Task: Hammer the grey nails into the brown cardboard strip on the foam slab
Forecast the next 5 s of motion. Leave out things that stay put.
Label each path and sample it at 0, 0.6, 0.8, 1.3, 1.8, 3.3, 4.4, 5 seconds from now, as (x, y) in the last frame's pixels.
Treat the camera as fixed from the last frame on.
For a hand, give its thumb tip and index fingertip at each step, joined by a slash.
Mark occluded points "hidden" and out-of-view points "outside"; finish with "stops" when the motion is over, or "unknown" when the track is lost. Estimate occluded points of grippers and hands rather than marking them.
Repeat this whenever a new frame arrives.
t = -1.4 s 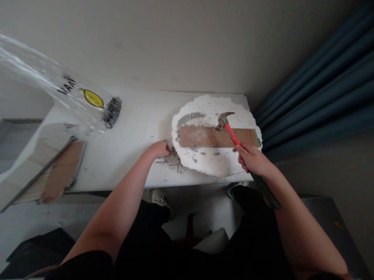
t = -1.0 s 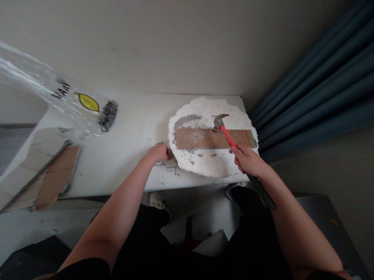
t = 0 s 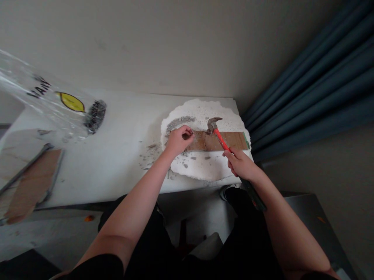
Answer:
claw hammer with red and black handle: (226, 149) (227, 150) (227, 150) (227, 149) (222, 150) (214, 152) (229, 147) (228, 147)
left hand: (194, 137)/(192, 136) (195, 136)/(194, 135) (195, 135)/(194, 135) (195, 136)/(194, 134) (195, 136)/(192, 129) (188, 137)/(187, 122) (158, 156)/(155, 156) (170, 128)/(168, 124)
right hand: (224, 151)/(225, 157) (224, 150)/(225, 158) (224, 151)/(225, 158) (225, 150)/(226, 157) (218, 151)/(219, 159) (214, 152)/(213, 160) (227, 147)/(225, 154) (225, 148)/(225, 154)

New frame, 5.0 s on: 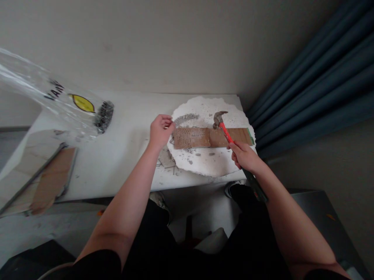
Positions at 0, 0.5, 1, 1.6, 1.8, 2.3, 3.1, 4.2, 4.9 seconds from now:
claw hammer with red and black handle: (231, 142) (232, 142) (232, 142) (229, 144) (228, 144) (224, 146) (222, 148) (230, 146) (230, 146)
grey nail: (174, 122) (199, 131) (200, 132) (200, 132) (200, 132) (200, 133) hidden hidden hidden
left hand: (174, 125)/(172, 121) (200, 133)/(200, 132) (200, 133)/(200, 132) (199, 134)/(199, 125) (200, 134)/(198, 124) (199, 136)/(198, 123) (193, 133)/(192, 118) (164, 162)/(159, 157) (161, 161)/(158, 157)
right hand: (228, 143)/(229, 150) (229, 144)/(229, 150) (228, 143)/(229, 150) (228, 143)/(227, 152) (225, 145)/(224, 155) (222, 147)/(222, 157) (220, 148)/(220, 158) (228, 147)/(227, 152) (227, 147)/(227, 153)

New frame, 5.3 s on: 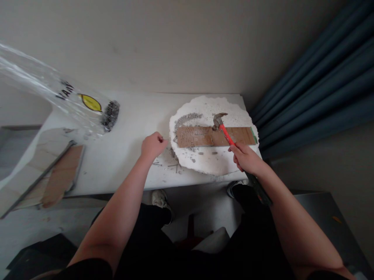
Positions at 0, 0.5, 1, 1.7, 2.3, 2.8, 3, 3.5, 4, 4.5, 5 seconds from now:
claw hammer with red and black handle: (233, 145) (233, 144) (233, 144) (233, 145) (232, 143) (234, 141) (232, 142) (227, 145) (229, 144) (228, 146) (240, 142)
grey nail: (166, 140) (204, 129) (205, 131) (205, 132) (205, 131) (205, 132) (205, 132) (205, 133) hidden hidden hidden
left hand: (166, 142)/(164, 142) (204, 132)/(204, 131) (205, 132)/(203, 130) (204, 133)/(203, 129) (204, 133)/(203, 125) (204, 134)/(204, 125) (203, 134)/(204, 125) (203, 135)/(203, 122) (202, 135)/(203, 121) (193, 129)/(194, 116) (159, 127)/(157, 122)
right hand: (230, 146)/(229, 152) (230, 145)/(229, 152) (230, 145)/(230, 151) (230, 144)/(230, 151) (230, 144)/(229, 154) (230, 142)/(228, 150) (229, 142)/(228, 151) (228, 144)/(227, 154) (227, 145)/(226, 155) (226, 148)/(225, 156) (238, 142)/(236, 149)

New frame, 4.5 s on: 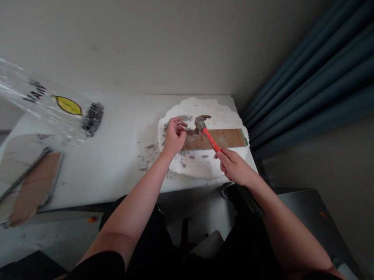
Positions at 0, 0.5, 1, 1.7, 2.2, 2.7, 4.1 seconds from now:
claw hammer with red and black handle: (217, 150) (230, 145) stops
grey nail: hidden hidden hidden hidden (185, 126) (197, 132) (198, 133)
left hand: (183, 133)/(183, 119) (146, 130)/(143, 125) (141, 172)/(142, 170) (147, 151)/(145, 150) (186, 128)/(183, 123) (198, 135)/(199, 129) (197, 134)/(199, 132)
right hand: (215, 152)/(215, 160) (228, 146)/(227, 152) (227, 147)/(226, 153) stops

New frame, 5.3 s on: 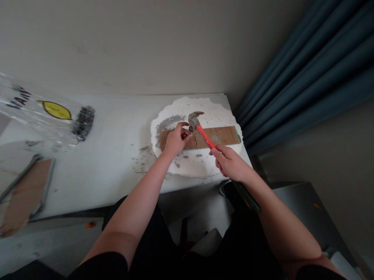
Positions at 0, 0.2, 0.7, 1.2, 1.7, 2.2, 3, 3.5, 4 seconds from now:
claw hammer with red and black handle: (213, 148) (214, 146) (213, 148) (210, 151) (224, 141) stops
grey nail: hidden hidden hidden hidden hidden hidden hidden (164, 128) (190, 131)
left hand: (190, 136)/(189, 127) (190, 137)/(189, 127) (184, 135)/(184, 122) (182, 134)/(183, 122) (143, 130)/(142, 125) (143, 173)/(144, 173) (143, 171)/(145, 170) (165, 133)/(165, 132) (190, 134)/(191, 132)
right hand: (213, 148)/(213, 157) (213, 148)/(212, 157) (211, 150)/(210, 158) (209, 153)/(211, 161) (222, 144)/(221, 151) stops

